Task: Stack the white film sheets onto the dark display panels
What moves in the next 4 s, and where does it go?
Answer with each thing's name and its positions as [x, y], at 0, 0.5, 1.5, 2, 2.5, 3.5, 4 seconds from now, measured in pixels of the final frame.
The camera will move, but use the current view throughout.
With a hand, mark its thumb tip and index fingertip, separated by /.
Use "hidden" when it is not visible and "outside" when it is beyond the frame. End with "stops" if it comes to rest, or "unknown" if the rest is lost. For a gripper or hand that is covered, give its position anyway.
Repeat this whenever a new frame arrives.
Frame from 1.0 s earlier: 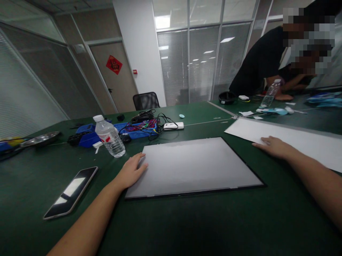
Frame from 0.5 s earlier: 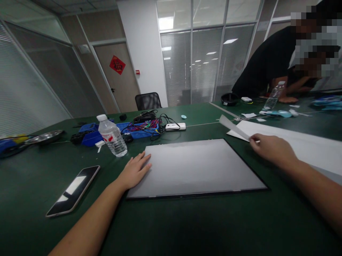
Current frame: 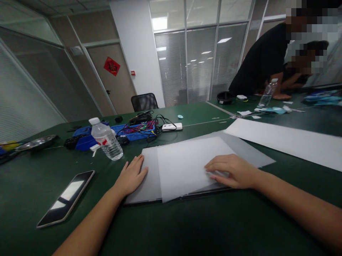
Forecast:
translucent white film sheet: [208, 162] [197, 163] [189, 167] stops
translucent white film sheet: [294, 142] [294, 142] [294, 142] [294, 142] [299, 143] [233, 160] [213, 160]
right hand: [213, 175]/[206, 171] [225, 155]/[225, 145] [229, 148]/[232, 149] [227, 148]/[230, 145] [245, 142]/[248, 136] [218, 170]/[214, 169] [222, 157]/[220, 158]

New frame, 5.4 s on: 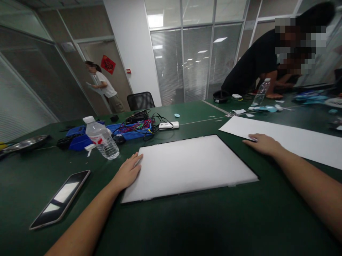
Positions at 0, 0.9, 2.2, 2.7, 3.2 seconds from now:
opaque white sheet: [287, 140] [213, 154] [182, 163] [182, 163] [183, 156]
right hand: [244, 140]/[249, 137] [214, 157]/[210, 155] [210, 191]/[193, 171] [201, 190]/[193, 186] [214, 186]/[203, 182]

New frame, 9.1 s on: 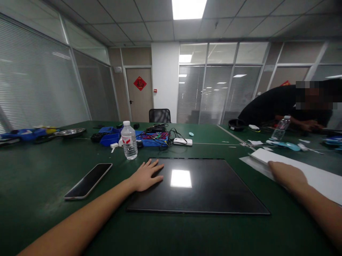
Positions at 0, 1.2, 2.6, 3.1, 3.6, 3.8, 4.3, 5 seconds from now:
opaque white sheet: hidden [195, 175] [191, 182] stops
translucent white film sheet: hidden [300, 178] [305, 182] [298, 179] [267, 177] [246, 177] [239, 180] [228, 183]
left hand: [164, 178]/[164, 165] [163, 174]/[165, 165] [156, 170]/[156, 164] stops

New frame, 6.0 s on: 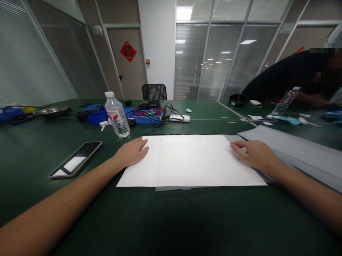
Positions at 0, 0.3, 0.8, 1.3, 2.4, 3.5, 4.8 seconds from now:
translucent white film sheet: [206, 159] [205, 159] [197, 159] [194, 158] [188, 155] stops
right hand: [233, 146]/[231, 146] [235, 146]/[235, 146] [230, 149]/[228, 150] [230, 161]/[221, 157] [230, 163]/[221, 160] [231, 149]/[230, 144] unknown

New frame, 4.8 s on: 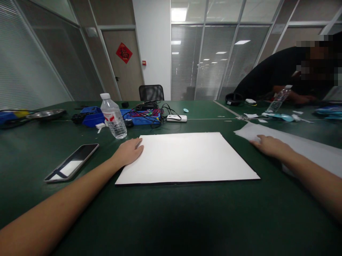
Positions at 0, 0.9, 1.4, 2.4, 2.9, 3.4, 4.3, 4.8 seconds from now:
translucent white film sheet: hidden [246, 143] [229, 148] [203, 155] [192, 158] [185, 156] stops
translucent white film sheet: hidden [299, 150] [299, 150] [299, 150] [299, 150] [299, 150] [296, 152] [291, 149]

